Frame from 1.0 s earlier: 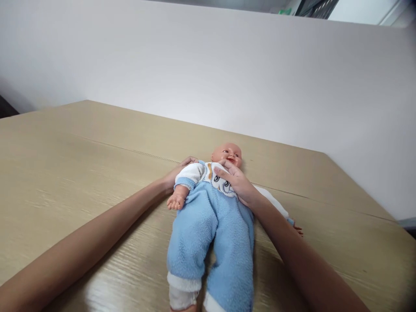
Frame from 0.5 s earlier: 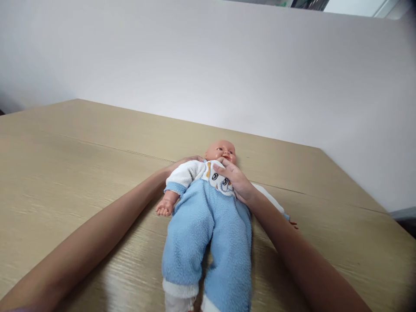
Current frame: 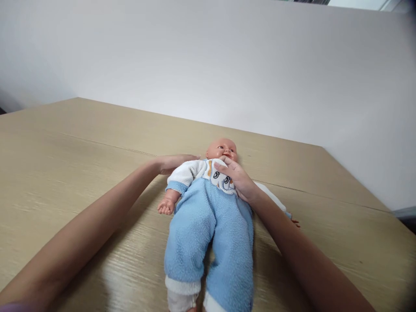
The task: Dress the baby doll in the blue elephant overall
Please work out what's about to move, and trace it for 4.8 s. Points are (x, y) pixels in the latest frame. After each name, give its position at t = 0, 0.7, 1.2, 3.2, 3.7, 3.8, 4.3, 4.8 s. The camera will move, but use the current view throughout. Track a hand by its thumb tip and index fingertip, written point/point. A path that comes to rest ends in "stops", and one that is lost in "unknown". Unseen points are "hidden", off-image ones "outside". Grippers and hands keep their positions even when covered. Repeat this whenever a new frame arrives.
right hand: (213, 164)/(217, 166) (221, 171)/(228, 173) (266, 217)/(272, 195) unknown

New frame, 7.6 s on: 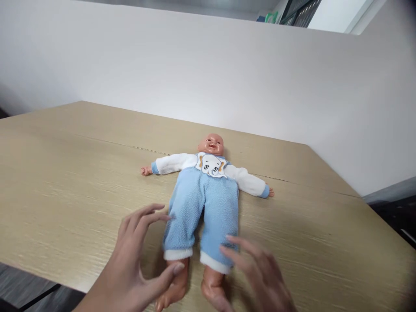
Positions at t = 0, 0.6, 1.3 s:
left hand: (173, 253)/(167, 219) (240, 190)/(242, 170) (233, 165)/(232, 155)
right hand: (229, 281)/(224, 252) (247, 191)/(249, 179) (242, 186)/(232, 185)

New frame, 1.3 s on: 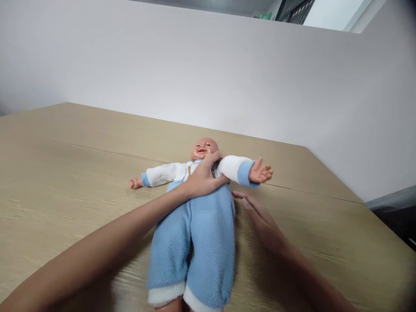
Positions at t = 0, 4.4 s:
baby doll in blue and white elephant overall: (198, 198) (191, 187)
left hand: (233, 177)/(231, 164) (197, 137)/(200, 141)
right hand: (243, 200)/(232, 197) (250, 224)/(248, 224)

